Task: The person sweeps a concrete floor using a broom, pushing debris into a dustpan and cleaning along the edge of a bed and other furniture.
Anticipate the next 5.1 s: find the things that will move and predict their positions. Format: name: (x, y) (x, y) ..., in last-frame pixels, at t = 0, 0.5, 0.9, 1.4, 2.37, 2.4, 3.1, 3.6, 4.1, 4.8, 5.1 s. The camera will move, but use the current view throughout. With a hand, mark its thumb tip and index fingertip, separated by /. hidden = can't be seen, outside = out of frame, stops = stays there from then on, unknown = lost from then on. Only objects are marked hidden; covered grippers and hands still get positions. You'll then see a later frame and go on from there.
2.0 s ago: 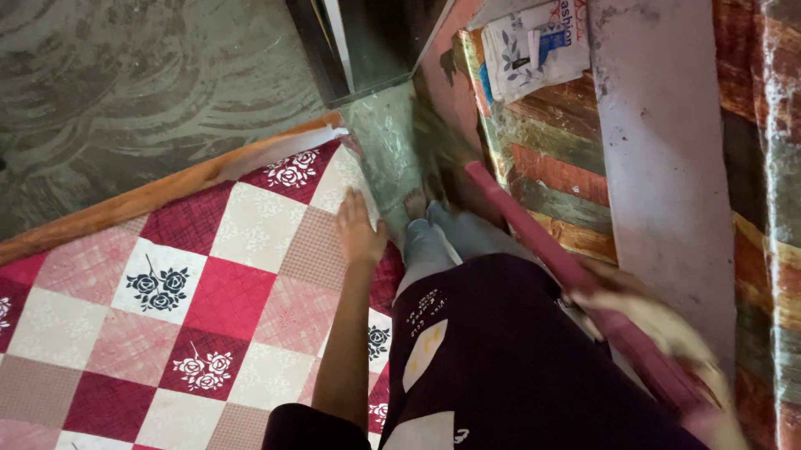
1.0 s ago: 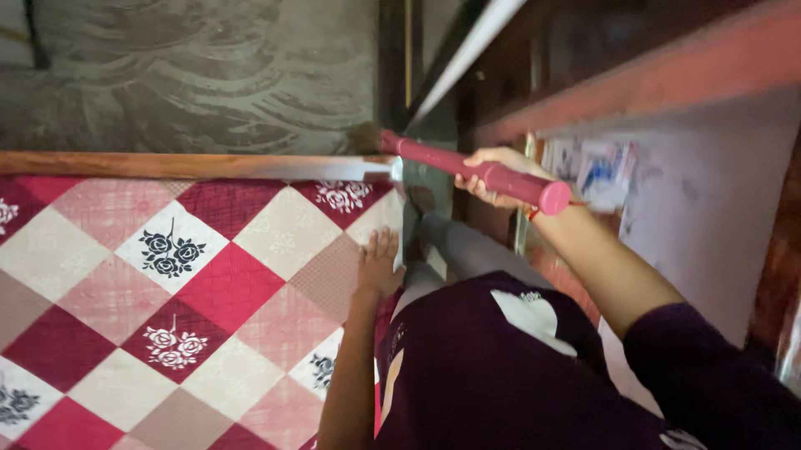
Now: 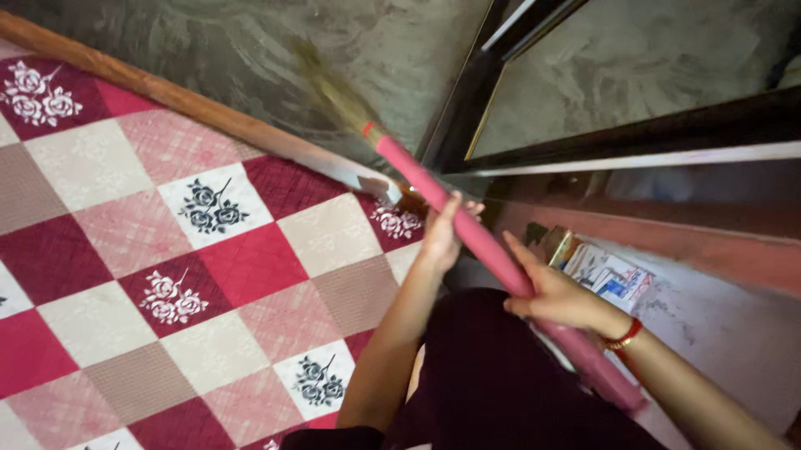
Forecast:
grass broom with pink handle: (413, 172) (504, 254) (528, 307) (500, 225) (427, 64) (431, 58) (402, 46) (414, 64) (377, 65) (374, 75) (352, 30)
left hand: (456, 195)/(456, 197) (452, 271)/(454, 265) (436, 247)/(437, 238) (382, 259)/(381, 251) (361, 241)/(360, 238) (367, 235)/(362, 233) (314, 115)/(274, 115) stops
right hand: (510, 306)/(506, 231) (584, 404)/(585, 340) (626, 408)/(619, 408) (516, 235)/(516, 247) (525, 36)/(511, 32) (539, 23)/(523, 21) outside/(444, 20) outside/(506, 18) (456, 52)/(428, 49) (450, 73)/(427, 66) (437, 47)/(414, 31)

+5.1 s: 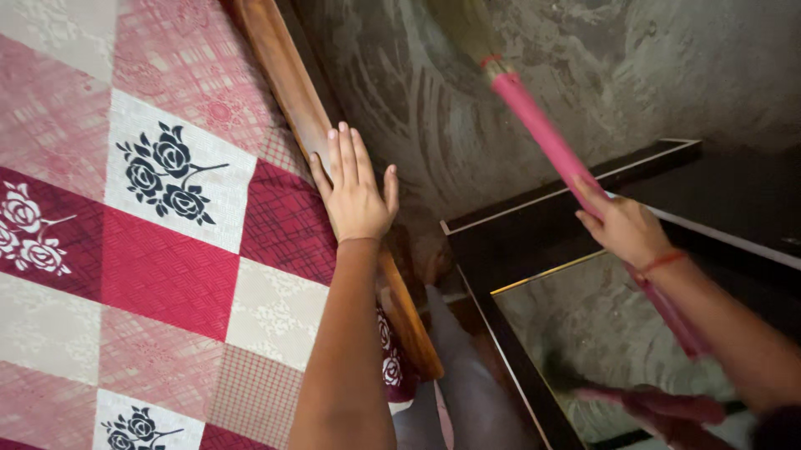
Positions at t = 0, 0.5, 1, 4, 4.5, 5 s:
grass broom with pink handle: (519, 103) (522, 223) (579, 113) (483, 44) outside (390, 137)
right hand: (580, 214)/(576, 176) (613, 293)/(592, 261) (647, 241)/(645, 196) (535, 150)/(539, 121) (513, 152)/(543, 133) (432, 248)/(431, 236)

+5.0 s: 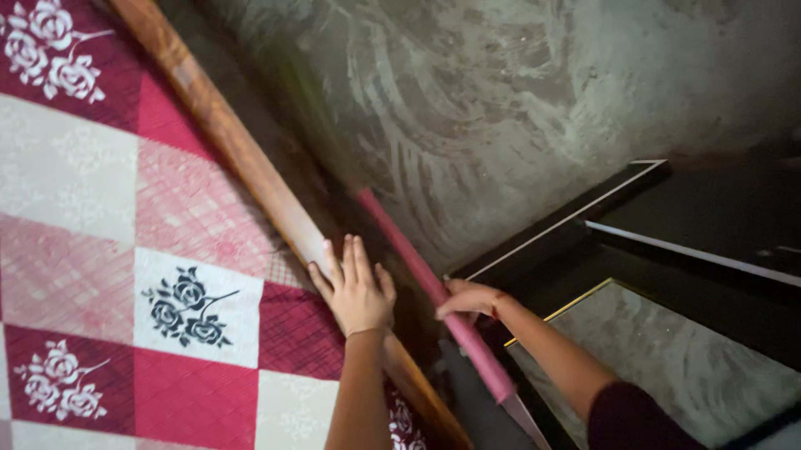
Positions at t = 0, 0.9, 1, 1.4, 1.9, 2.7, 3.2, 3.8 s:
grass broom with pink handle: (382, 219) (497, 159) (476, 197) (482, 244) (476, 217) (503, 183) (391, 205) (401, 67)
left hand: (377, 267)/(354, 238) (375, 267)/(362, 241) (374, 268)/(360, 243) (372, 268)/(360, 245) (372, 267)/(362, 245) stops
right hand: (438, 312)/(436, 300) (534, 269)/(533, 220) (547, 307)/(537, 262) (537, 316)/(530, 275) (550, 320)/(545, 262) (538, 244)/(542, 201) (441, 277)/(435, 236) (429, 180)/(441, 135)

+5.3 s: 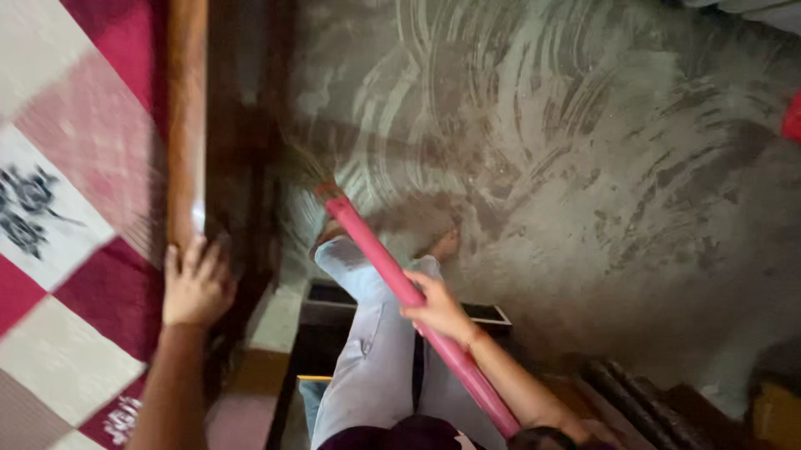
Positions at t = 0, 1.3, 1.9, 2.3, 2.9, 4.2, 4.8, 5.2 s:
grass broom with pink handle: (357, 228) (445, 249) (398, 208) (339, 190) (331, 103) (525, 158) (357, 41) outside
left hand: (232, 278)/(226, 253) (361, 254)/(349, 219) (451, 215)/(439, 180) (464, 176)/(452, 147) (462, 185)/(452, 156) (297, 109)/(287, 59) outside outside
right hand: (404, 313)/(403, 276) (585, 307)/(561, 273) (510, 222)/(494, 207) (435, 190)/(422, 176) (403, 164)/(396, 146) (489, 308)/(525, 278) (361, 168)/(379, 130) (324, 132)/(344, 92)

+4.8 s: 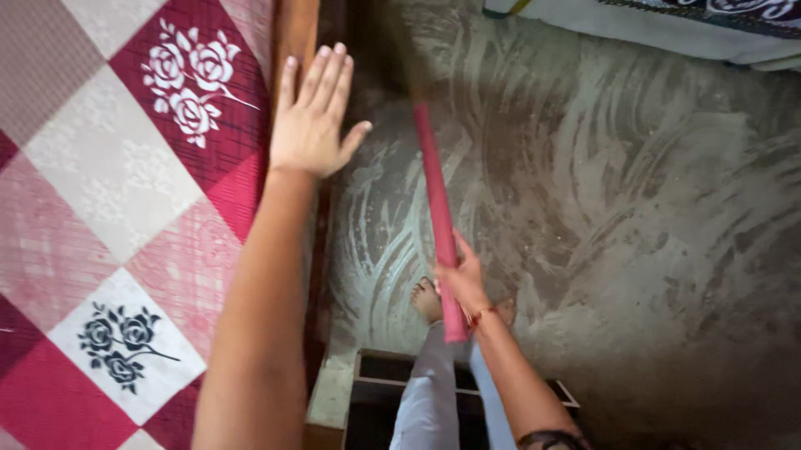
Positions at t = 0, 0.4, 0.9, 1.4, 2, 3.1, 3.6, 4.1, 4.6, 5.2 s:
grass broom with pink handle: (428, 144) (387, 86) outside outside (461, 147) (398, 52) outside (460, 82) (532, 205) (535, 153)
left hand: (368, 126)/(345, 57) (363, 121)/(340, 54) (358, 127)/(340, 68) (360, 127)/(340, 73) (360, 118)/(339, 62) (361, 118)/(339, 57) (359, 125)/(341, 66) (353, 111)/(343, 66) (351, 105)/(338, 63) (351, 109)/(338, 69)
right hand: (432, 267)/(448, 225) (395, 233)/(414, 191) (389, 48)/(413, 21) (405, 128)/(434, 105) (431, 292)/(458, 264) (383, 181)/(409, 152) (376, 68)/(404, 46) (414, 220)/(448, 200) (485, 311)/(512, 290) (475, 262)/(504, 244)

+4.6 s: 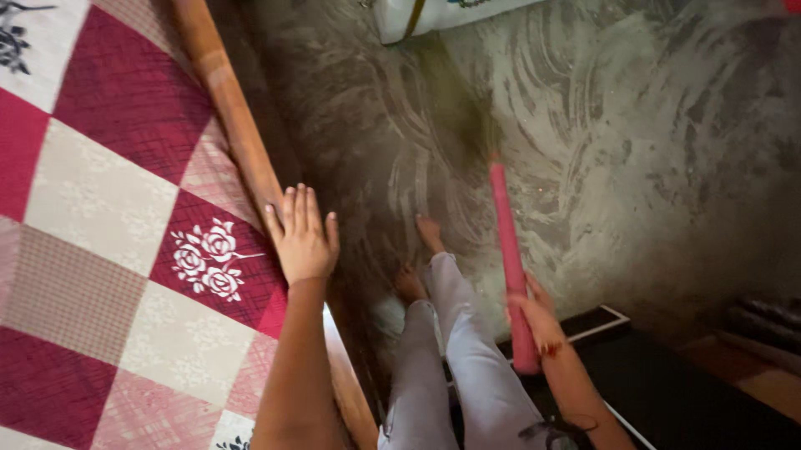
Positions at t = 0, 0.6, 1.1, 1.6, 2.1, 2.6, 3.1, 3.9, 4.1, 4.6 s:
grass broom with pink handle: (502, 198) (483, 159) (594, 80) (542, 116) (629, 87) (453, 171) (501, 193) (477, 224) (530, 216) (454, 201)
left hand: (330, 212)/(307, 187) (332, 214)/(308, 191) (330, 216)/(309, 195) (327, 219)/(308, 200) (328, 221)/(310, 203) (330, 223)/(316, 203) (338, 217)/(326, 198) (336, 219)/(325, 201) stops
right hand: (507, 299)/(520, 270) (480, 266)/(495, 239) (545, 152)/(558, 141) (522, 228)/(539, 207) (572, 193)/(599, 173) (439, 285)/(449, 266) (488, 252)/(488, 243) (478, 298)/(483, 269) (519, 279)/(527, 261) (471, 320)/(478, 273)

